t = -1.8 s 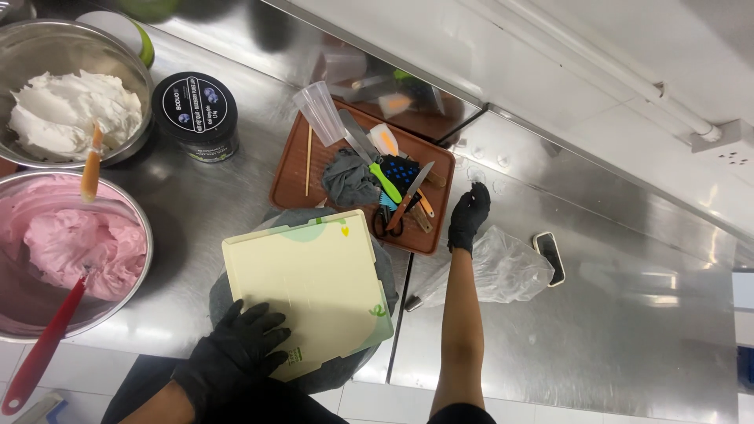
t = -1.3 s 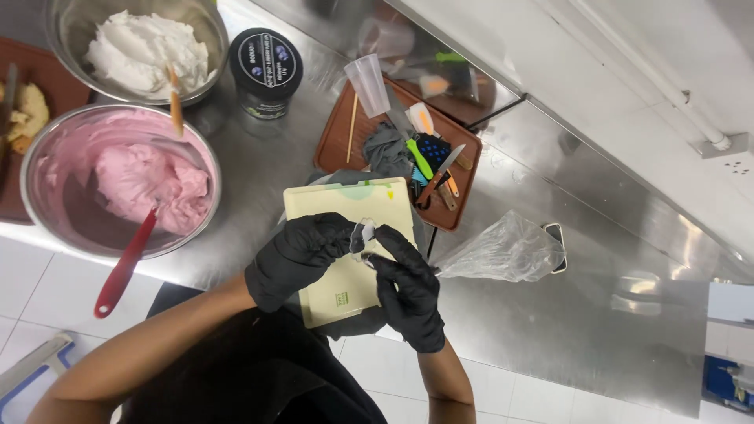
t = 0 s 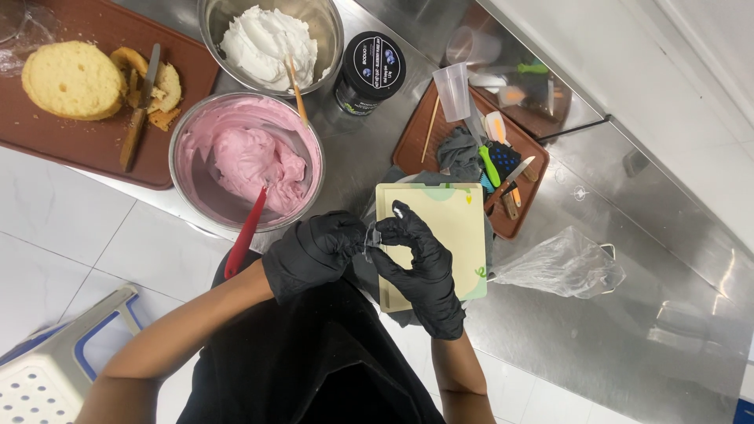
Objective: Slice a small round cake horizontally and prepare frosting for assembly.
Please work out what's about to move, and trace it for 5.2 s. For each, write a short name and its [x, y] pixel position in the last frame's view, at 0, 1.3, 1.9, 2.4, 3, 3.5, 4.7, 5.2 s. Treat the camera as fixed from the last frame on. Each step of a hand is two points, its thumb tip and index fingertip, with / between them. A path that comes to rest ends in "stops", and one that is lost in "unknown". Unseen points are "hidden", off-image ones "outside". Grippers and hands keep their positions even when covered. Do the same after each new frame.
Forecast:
pale yellow square cake board: [434, 241] [434, 241] [431, 244] [424, 237] [416, 239] [440, 261] [431, 246] [427, 246]
gray cloth-covered turntable: [426, 245] [426, 245] [424, 245] [428, 242] [418, 241] [437, 258] [428, 242] [424, 239]
orange-handled spatula: [296, 88] [296, 88] [296, 88] [296, 88] [296, 88] [313, 86] [457, 290] [428, 309]
clear adhesive pad: [369, 241] [370, 226] [402, 239] hidden hidden hidden hidden hidden
small white adhesive backing piece: [377, 237] [420, 132] [439, 132] stops
left hand: [348, 248]/[366, 243] [351, 232]/[365, 228] [395, 242]/[395, 231] [454, 237]/[453, 238] [442, 244]/[441, 241] [409, 286]/[428, 268] [389, 266]/[369, 218] [384, 260]/[364, 221]
right hand: [373, 252]/[395, 207] [415, 140]/[432, 125] [508, 181]/[504, 170] [495, 258]/[516, 250] [492, 237]/[504, 225] [303, 107]/[321, 88] [466, 348]/[474, 333] [447, 366]/[453, 341]

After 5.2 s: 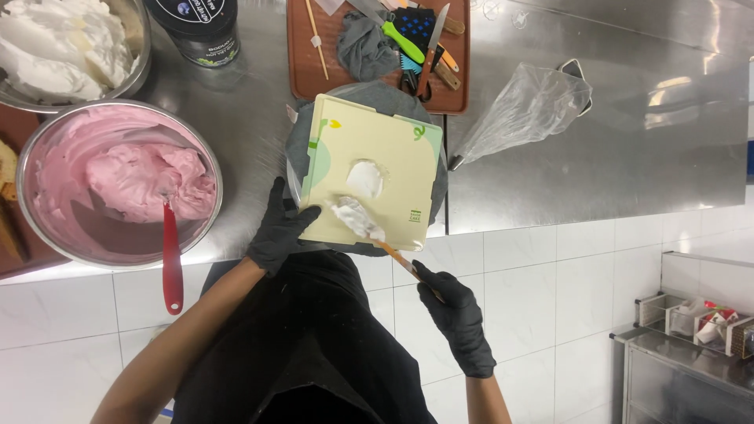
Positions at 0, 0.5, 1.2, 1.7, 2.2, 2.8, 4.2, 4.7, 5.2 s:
pale yellow square cake board: [371, 174] [375, 175] [370, 170] [371, 172] [370, 173] [372, 178] [366, 180] [364, 182] [352, 198]
gray cloth-covered turntable: [366, 168] [373, 171] [366, 167] [367, 168] [366, 169] [371, 174] [371, 177] [366, 178] [349, 198]
orange-handled spatula: [382, 243] [426, 198] [447, 221] [427, 229] [439, 215] [431, 238] [439, 195] [434, 217] [324, 112]
left hand: [317, 213]/[284, 180] [317, 207]/[280, 175] [315, 209]/[279, 177] [315, 209]/[280, 177] [313, 208]/[275, 174] [312, 200]/[267, 165] [314, 138]/[253, 103] [315, 133]/[259, 91] [224, 115]/[211, 89]
right hand: [420, 288]/[418, 263] [455, 230]/[447, 225] [493, 256]/[488, 243] [468, 246]/[457, 251] [475, 240]/[470, 237] [477, 264]/[469, 257] [478, 225]/[472, 216] [471, 244]/[465, 240] [390, 162]/[381, 141]

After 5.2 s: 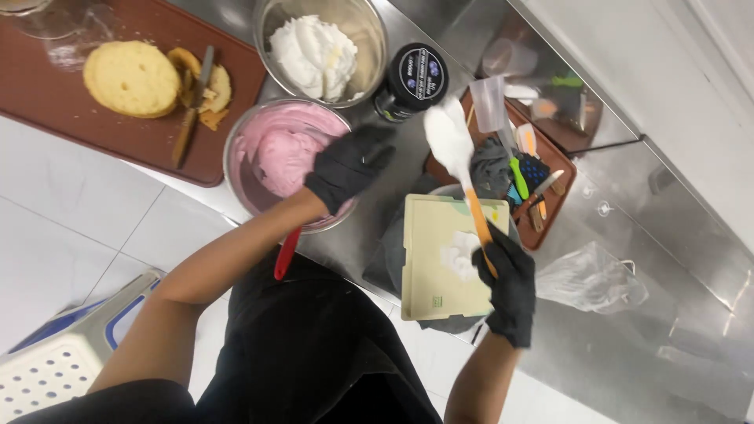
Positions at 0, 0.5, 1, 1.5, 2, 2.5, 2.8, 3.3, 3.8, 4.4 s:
orange-handled spatula: [468, 188] [352, 84] [351, 91] stops
round sponge cake slice: [133, 79] [158, 85] [191, 32] [492, 274] [484, 255] [488, 255] [481, 254] [467, 251] stops
left hand: [389, 153]/[391, 132] [148, 93]/[118, 87] [183, 59]/[161, 30] [479, 263]/[475, 245] [470, 251]/[460, 222] [471, 242]/[467, 214] [449, 217]/[455, 196] [200, 186]/[199, 172] [143, 170]/[139, 151] outside
right hand: [490, 247]/[486, 228] [372, 101]/[373, 93] [484, 245]/[491, 224] [495, 292]/[509, 280] [488, 264]/[505, 255] [469, 254]/[512, 234] [456, 251]/[487, 228] [377, 294]/[396, 257] [370, 273]/[369, 262] [369, 263]/[370, 280]

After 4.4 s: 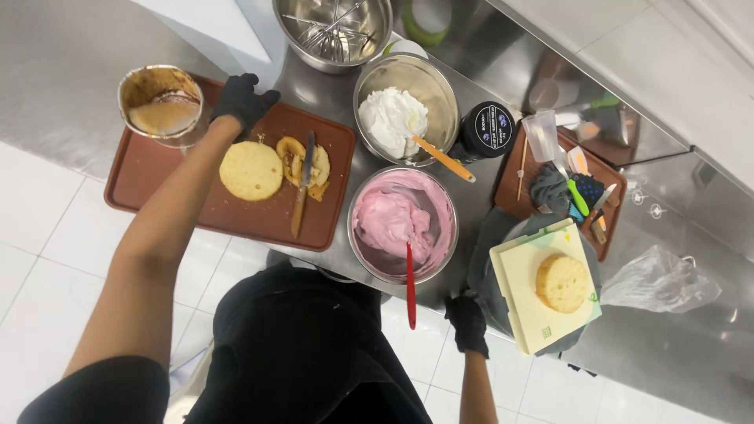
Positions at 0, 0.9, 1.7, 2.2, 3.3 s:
translucent plastic piping bag: [250, 41] [291, 94] [302, 195] [288, 246] [280, 261]
left hand: [278, 93]/[259, 81] [287, 78]/[269, 87] [316, 242]/[315, 200] [270, 196]/[281, 206] [254, 177]/[279, 191]
right hand: [445, 302]/[449, 317] [326, 234]/[387, 165] [311, 213]/[335, 203] [307, 231]/[310, 241] [350, 250]/[335, 244]

